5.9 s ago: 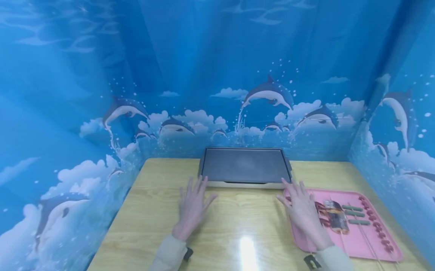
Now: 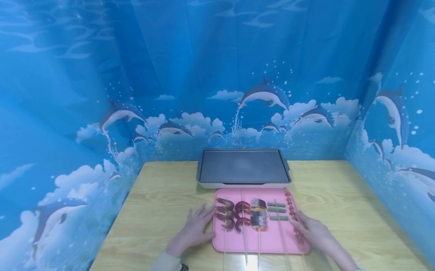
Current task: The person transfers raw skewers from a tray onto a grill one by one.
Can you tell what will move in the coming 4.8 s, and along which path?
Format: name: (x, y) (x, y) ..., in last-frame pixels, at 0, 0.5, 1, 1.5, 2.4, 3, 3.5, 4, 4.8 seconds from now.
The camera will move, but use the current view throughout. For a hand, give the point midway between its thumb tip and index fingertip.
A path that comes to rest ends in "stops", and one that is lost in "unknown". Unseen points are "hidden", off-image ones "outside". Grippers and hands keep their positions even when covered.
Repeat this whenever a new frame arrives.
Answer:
pink plastic tray: (260, 219) (249, 219) stops
dark shrimp skewer: (226, 215) (217, 215) (214, 215) (214, 215) (214, 215) (213, 215) (210, 203) (209, 177) (214, 170)
red octopus tentacle skewer: (243, 216) (234, 216) stops
silver fish chunk skewer: (259, 215) (249, 215) stops
green vegetable skewer: (278, 212) (269, 213) stops
red meat cube skewer: (294, 216) (285, 216) stops
left hand: (215, 222) (206, 222) unknown
right hand: (293, 214) (284, 215) stops

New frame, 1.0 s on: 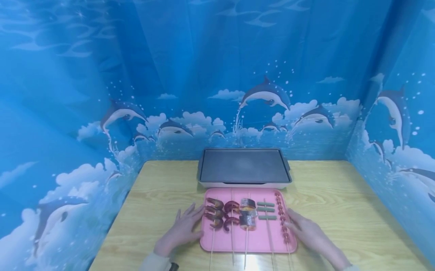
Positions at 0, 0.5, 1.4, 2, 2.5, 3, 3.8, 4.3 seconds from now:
dark shrimp skewer: (215, 215) (215, 214) (214, 214) (214, 214) (210, 203) (210, 176) (215, 169) (214, 169)

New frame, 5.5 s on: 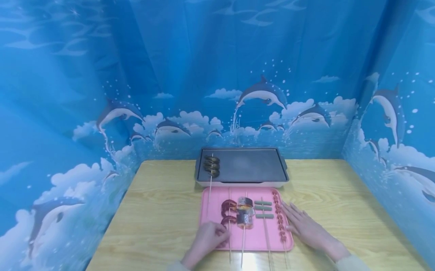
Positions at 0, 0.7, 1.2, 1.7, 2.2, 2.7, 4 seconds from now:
red octopus tentacle skewer: (229, 215) (229, 214) (230, 208) (231, 190) (230, 168) stops
left hand: (230, 236) (230, 240) (230, 235) (232, 214) (232, 189) (231, 184) (210, 176)

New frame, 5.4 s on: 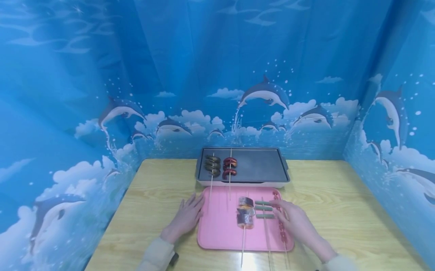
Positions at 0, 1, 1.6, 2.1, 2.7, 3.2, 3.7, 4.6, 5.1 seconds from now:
silver fish chunk skewer: (245, 213) (245, 213) (246, 212) (247, 212) (251, 197) (248, 174) (246, 170) stops
right hand: (271, 207) (244, 238) (246, 238) (250, 240) (254, 226) (250, 200) (246, 188) (253, 184) (262, 202)

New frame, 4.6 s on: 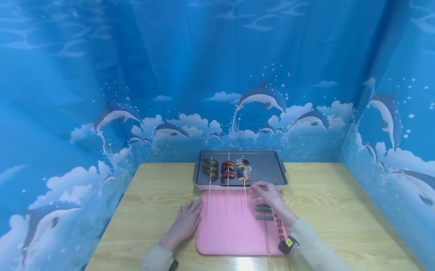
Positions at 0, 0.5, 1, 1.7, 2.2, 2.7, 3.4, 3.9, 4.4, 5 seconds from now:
green vegetable skewer: (264, 212) (264, 212) (264, 212) (263, 210) (265, 198) (262, 172) (261, 165) stops
right hand: (251, 187) (261, 205) (267, 231) (265, 234) (267, 221) (265, 194) (262, 183) (261, 183) (263, 178) (272, 201)

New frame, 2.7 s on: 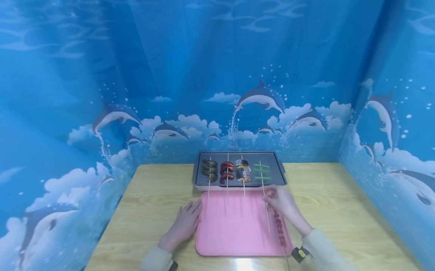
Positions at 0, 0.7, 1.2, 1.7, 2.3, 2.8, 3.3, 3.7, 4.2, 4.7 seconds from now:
right hand: (264, 195) (262, 183) (261, 183) (262, 179) (272, 202) (278, 232) (284, 260) (286, 265) (293, 266) unknown

